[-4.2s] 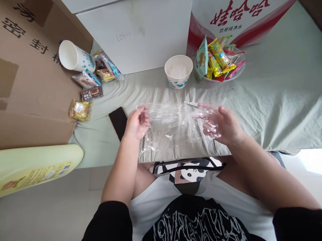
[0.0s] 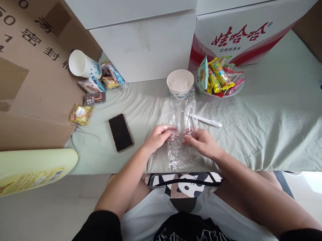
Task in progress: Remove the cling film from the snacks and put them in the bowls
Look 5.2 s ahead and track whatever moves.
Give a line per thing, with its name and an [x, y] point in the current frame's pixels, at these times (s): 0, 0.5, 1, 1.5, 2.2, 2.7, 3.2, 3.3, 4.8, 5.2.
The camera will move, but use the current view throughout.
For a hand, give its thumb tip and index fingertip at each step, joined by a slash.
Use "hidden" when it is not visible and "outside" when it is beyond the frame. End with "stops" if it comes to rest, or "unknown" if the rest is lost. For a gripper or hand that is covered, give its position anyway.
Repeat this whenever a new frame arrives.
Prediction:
clear cling film sheet: [180, 134] [178, 147] [176, 137] [180, 132] [184, 121] [180, 71] hidden hidden hidden hidden
clear bowl full of snacks: [220, 79] [220, 79] [220, 79] [220, 79] [220, 79] [220, 79] [225, 77] [220, 77] [314, 41] [294, 16]
left hand: [178, 133]/[178, 131] [167, 136]/[169, 137] [170, 132]/[165, 121] [171, 129]/[170, 128] [179, 131]/[177, 122] [174, 79]/[179, 74] [189, 76]/[188, 77] [200, 82]/[199, 65] [286, 59]/[298, 41] [284, 66]/[295, 53]
right hand: [182, 136]/[183, 138] [195, 138]/[191, 144] [185, 134]/[190, 122] [189, 126]/[191, 129] [186, 133]/[191, 135] [205, 121]/[200, 120] [228, 101]/[226, 91] [220, 99]/[220, 94] [296, 56]/[303, 59] [277, 35]/[295, 25]

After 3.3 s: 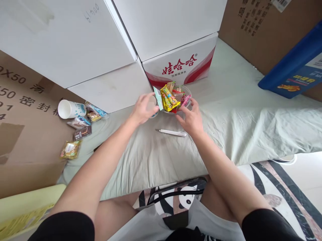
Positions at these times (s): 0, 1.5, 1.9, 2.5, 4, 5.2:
clear bowl full of snacks: [174, 98] [237, 57] [221, 41] hidden hidden hidden
pink plastic bowl: hidden hidden hidden hidden [73, 91] [97, 81]
left hand: [157, 107]/[154, 94] [224, 72]/[227, 59] [222, 79]/[227, 68] [110, 165]/[111, 163] [75, 149]/[85, 160] unknown
right hand: [178, 115]/[178, 111] [229, 69]/[237, 70] [215, 55]/[224, 46] unknown

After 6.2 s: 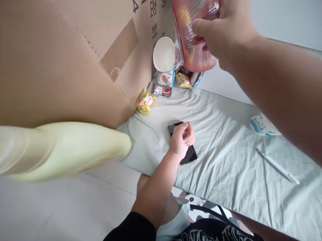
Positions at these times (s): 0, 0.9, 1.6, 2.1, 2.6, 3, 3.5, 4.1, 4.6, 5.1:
pink plastic bowl: [196, 33] hidden outside stops
white utility knife: [278, 166] [278, 166] [278, 166] [277, 167] [310, 171] [292, 173] [292, 172] [291, 171] outside outside
bunch of yellow snack bars: hidden [205, 108] [205, 108] [233, 123] [272, 171] [266, 167] [263, 160] [252, 152] [255, 160] [283, 171]
clear cling film wrapper: hidden [205, 109] [205, 109] [233, 122] [267, 170] [257, 167] [253, 158] [240, 148] [243, 156] [255, 164]
black smartphone: [183, 143] [185, 142] [194, 141] stops
left hand: [190, 121]/[188, 136] [202, 125]/[200, 139] [227, 132]/[226, 132] [234, 134]/[230, 126] [276, 169]/[258, 153] [272, 194]/[265, 153] [261, 165]/[255, 163] [251, 153]/[237, 129] [236, 142]/[231, 145] [250, 164]/[251, 167]

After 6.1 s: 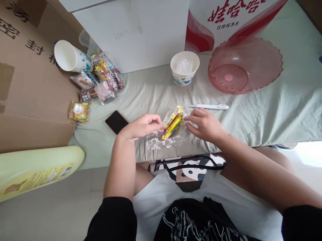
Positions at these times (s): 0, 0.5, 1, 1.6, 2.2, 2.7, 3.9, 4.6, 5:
pink plastic bowl: [245, 65] [245, 65] [245, 65] [245, 65] [245, 65] [231, 65] [215, 64] stops
bunch of yellow snack bars: [172, 124] [174, 130] [172, 129] [204, 106] [204, 74] stops
clear cling film wrapper: [165, 134] [166, 108] [160, 114] [166, 122] [167, 120] [169, 124] [175, 120] [173, 117] [172, 119]
left hand: [164, 129]/[160, 129] [151, 104]/[150, 112] [144, 103]/[140, 107] [142, 104]/[139, 108] [147, 104]/[142, 107] [151, 107]/[147, 108] [166, 147]/[169, 136] [146, 122]/[145, 123] [146, 117]/[141, 116]
right hand: [188, 123]/[183, 120] [183, 129]/[172, 122] [184, 132]/[180, 127] [205, 109]/[202, 107] [264, 63]/[258, 64] [221, 92]/[216, 89] [200, 136]/[190, 123] [208, 114]/[207, 118] [199, 117]/[202, 115]

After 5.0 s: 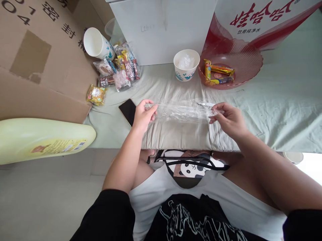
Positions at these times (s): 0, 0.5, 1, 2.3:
clear cling film wrapper: [182, 112] [190, 118] [185, 116] [189, 129]
left hand: [158, 106]/[154, 105] [167, 113]/[164, 100] [168, 114]/[168, 104] [186, 120]/[188, 112]
right hand: [209, 112]/[211, 112] [218, 112]/[215, 106] [202, 125]/[200, 114] [197, 120]/[192, 110]

